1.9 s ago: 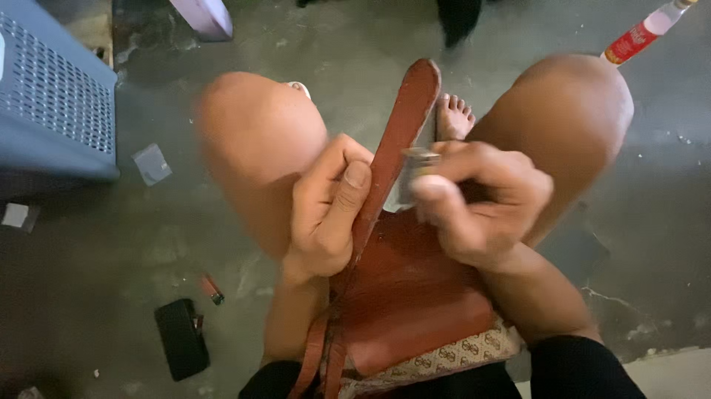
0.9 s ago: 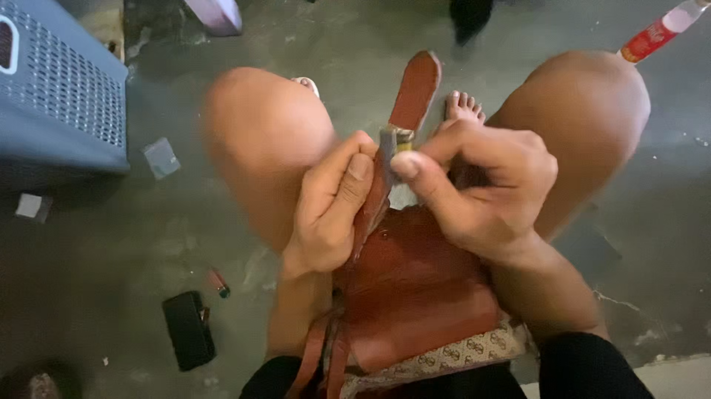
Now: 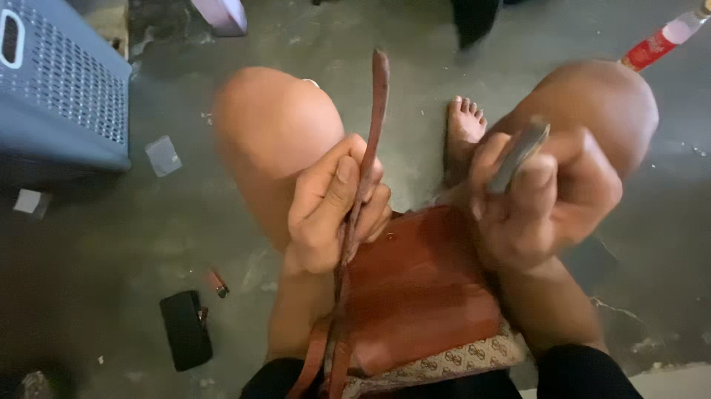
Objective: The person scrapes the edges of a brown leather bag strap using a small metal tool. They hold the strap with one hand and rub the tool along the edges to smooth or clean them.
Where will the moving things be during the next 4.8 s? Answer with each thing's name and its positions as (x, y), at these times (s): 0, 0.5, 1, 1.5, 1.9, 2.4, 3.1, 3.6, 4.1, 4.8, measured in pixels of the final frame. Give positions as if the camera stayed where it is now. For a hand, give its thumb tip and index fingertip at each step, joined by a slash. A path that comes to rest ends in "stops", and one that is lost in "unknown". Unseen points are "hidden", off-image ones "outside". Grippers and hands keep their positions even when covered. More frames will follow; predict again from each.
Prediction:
brown leather bag strap: (357, 205) (352, 206) (355, 215) (393, 210) (390, 184) (394, 200) (379, 215) (382, 217) (387, 213) (379, 209)
small metal scraping tool: (518, 157) (438, 202) (369, 202) (439, 132) (501, 100) (490, 101) (401, 179) (408, 179) (422, 162) (401, 175)
left hand: (349, 162)/(357, 194) (344, 164)/(362, 200) (357, 168)/(366, 189) (393, 191)/(400, 184) (401, 191)/(429, 145) (411, 195)/(430, 170) (398, 181)/(418, 142) (392, 190)/(405, 188) (402, 195)/(407, 170) (394, 192)/(405, 179)
right hand: (534, 162)/(520, 186) (442, 213)/(451, 214) (368, 216)/(409, 221) (457, 127)/(465, 162) (524, 99)/(501, 140) (513, 99)/(493, 141) (409, 177)/(430, 198) (414, 175)/(435, 193) (430, 152)/(448, 184) (408, 177)/(420, 186)

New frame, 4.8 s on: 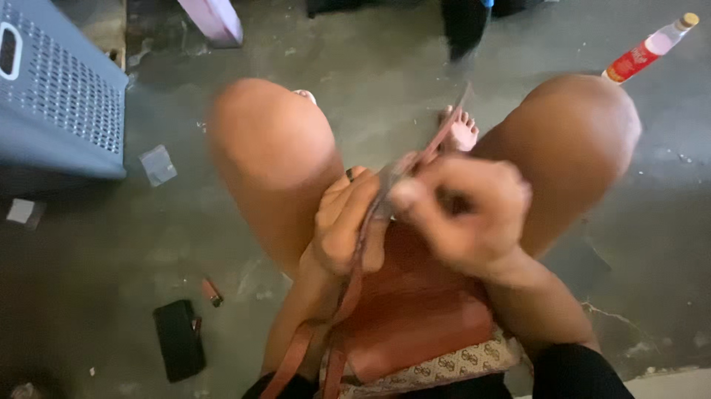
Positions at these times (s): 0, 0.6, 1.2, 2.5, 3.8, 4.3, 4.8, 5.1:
brown leather bag strap: (370, 217) (373, 216) (363, 220) (378, 212) (388, 218) (376, 197) (370, 190) (372, 190)
small metal scraping tool: (391, 184) (430, 148) (382, 208) (433, 146) (413, 183) (438, 139) (477, 138) (472, 139)
left hand: (384, 200)/(395, 187) (390, 200)/(410, 168) (389, 210)/(402, 164) (377, 192)/(396, 160) (383, 232)/(405, 234) (363, 207)/(397, 179) (354, 204)/(393, 185) (356, 204)/(397, 192)
right hand: (397, 186)/(409, 194) (441, 147)/(456, 185) (386, 207)/(412, 224) (437, 139)/(452, 188) (419, 182)/(415, 167) (438, 145)/(446, 140) (479, 146)/(487, 149) (475, 153)/(496, 126)

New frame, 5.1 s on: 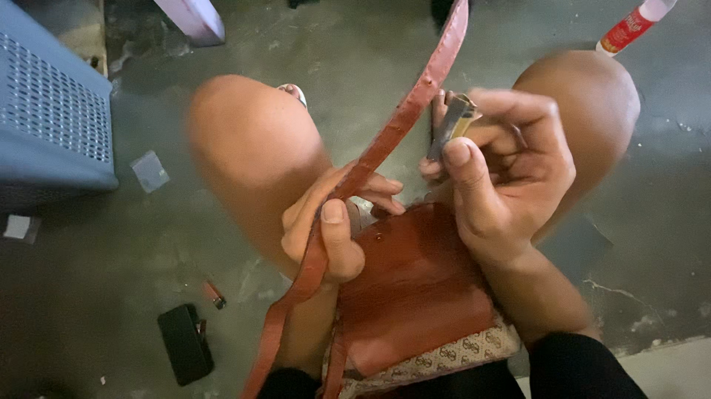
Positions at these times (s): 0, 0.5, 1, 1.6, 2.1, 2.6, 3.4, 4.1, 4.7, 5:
brown leather bag strap: (351, 186) (361, 200) (358, 202) (352, 207) (351, 209) (345, 207) (350, 220) (350, 225) (364, 199) (363, 203)
small metal scraping tool: (452, 125) (405, 140) (392, 159) (385, 182) (390, 170) (408, 144) (375, 189) (374, 194) (453, 122) (437, 156)
left hand: (334, 202)/(379, 186) (359, 211)/(378, 148) (362, 209)/(374, 154) (359, 210)/(379, 163) (361, 205)/(370, 161) (355, 191)/(374, 165) (359, 215)/(353, 175) (354, 213)/(356, 185) (350, 220)/(355, 199) (357, 205)/(351, 196)
right hand: (455, 140)/(477, 109) (406, 148)/(421, 101) (379, 194)/(408, 124) (370, 219)/(389, 151) (367, 191)/(393, 135) (382, 174)/(425, 114) (362, 220)/(383, 160) (358, 233)/(382, 165) (423, 151)/(472, 92) (413, 183)/(455, 124)

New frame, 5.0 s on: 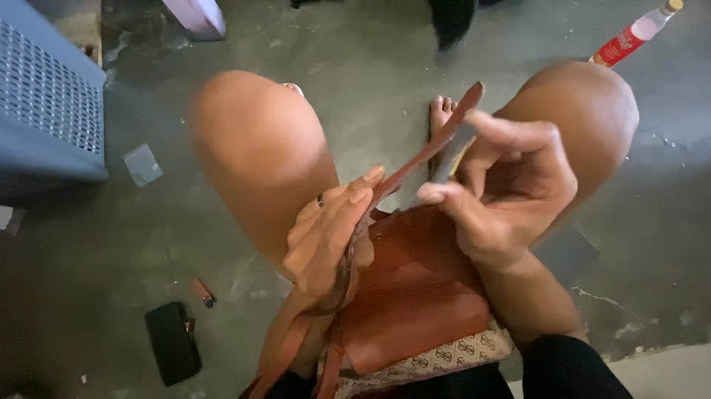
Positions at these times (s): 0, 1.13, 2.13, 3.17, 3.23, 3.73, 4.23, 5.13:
brown leather bag strap: (375, 199) (366, 220) (362, 228) (371, 236) (374, 237) (367, 212) (380, 202) (381, 188)
small metal scraping tool: (453, 155) (395, 185) (396, 200) (412, 189) (407, 195) (417, 188) (399, 187) (409, 176)
left hand: (368, 202)/(365, 192) (368, 212)/(365, 196) (369, 219)/(369, 200) (389, 222)/(379, 211) (404, 226)/(381, 215) (372, 204)/(375, 190) (372, 196)/(376, 190) (361, 204)/(377, 190)
right hand: (429, 181)/(473, 124) (383, 219)/(406, 158) (384, 234)/(402, 175) (397, 216)/(427, 156) (392, 221)/(417, 163) (400, 217)/(435, 159) (381, 218)/(414, 163) (384, 210)/(421, 152)

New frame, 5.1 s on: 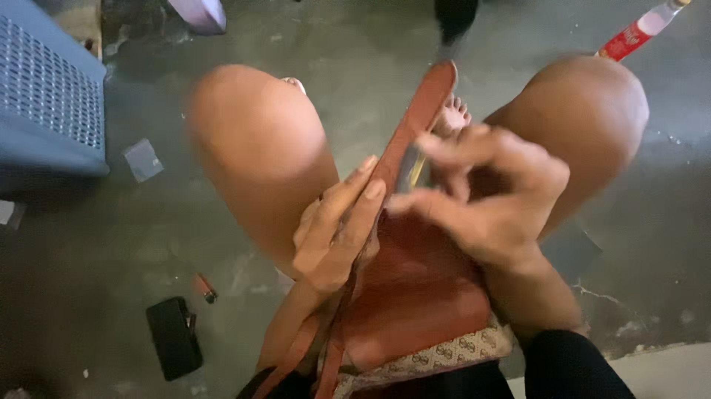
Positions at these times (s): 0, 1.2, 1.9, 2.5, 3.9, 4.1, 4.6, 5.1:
brown leather bag strap: (383, 183) (388, 178) (386, 181) (378, 179) (382, 179) (383, 188) (402, 195) (391, 196)
small metal scraping tool: (412, 171) (470, 162) (420, 159) (398, 178) (475, 172) (417, 174) (427, 183) (466, 157)
left hand: (363, 199)/(379, 186) (369, 189)/(381, 178) (372, 195)/(375, 188) (357, 196)/(367, 185) (366, 194)/(371, 187) (373, 206)/(377, 196) (357, 238)/(401, 219) (392, 195)/(380, 192)
right hand: (387, 205)/(425, 147) (440, 179)/(500, 157) (397, 185)/(442, 141) (374, 199)/(415, 154) (447, 190)/(511, 159) (400, 198)/(441, 161) (418, 218)/(439, 164) (445, 196)/(483, 144)

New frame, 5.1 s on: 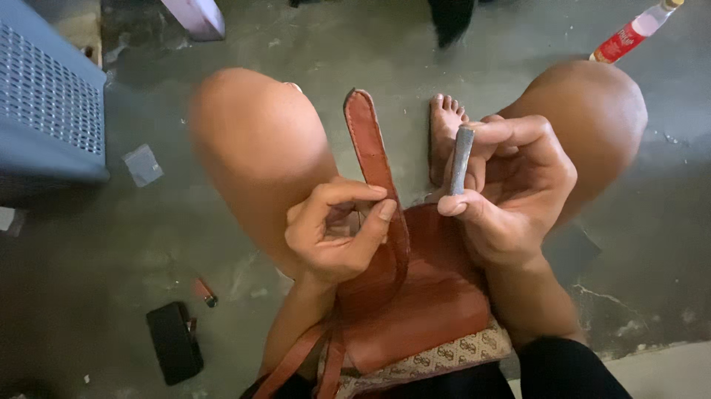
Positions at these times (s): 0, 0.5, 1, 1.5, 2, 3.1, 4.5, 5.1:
brown leather bag strap: (387, 199) (378, 199) (366, 194) (353, 125) (378, 121) (386, 123) (392, 140) (394, 149)
small metal scraping tool: (460, 161) (450, 169) (435, 178) (437, 156) (456, 94) (397, 160) (406, 163) (406, 160)
left hand: (388, 199)/(376, 196) (373, 205)/(358, 145) (350, 175)/(369, 178) (345, 26)/(326, 113) (369, 22)/(346, 103) (377, 63)/(367, 114) (381, 83)/(365, 126) (381, 92)/(361, 140)
right hand: (440, 200)/(476, 147) (439, 208)/(466, 151) (421, 213)/(452, 152) (411, 202)/(455, 118) (423, 149)/(486, 49) (387, 186)/(419, 142) (402, 207)/(420, 168) (398, 206)/(425, 132)

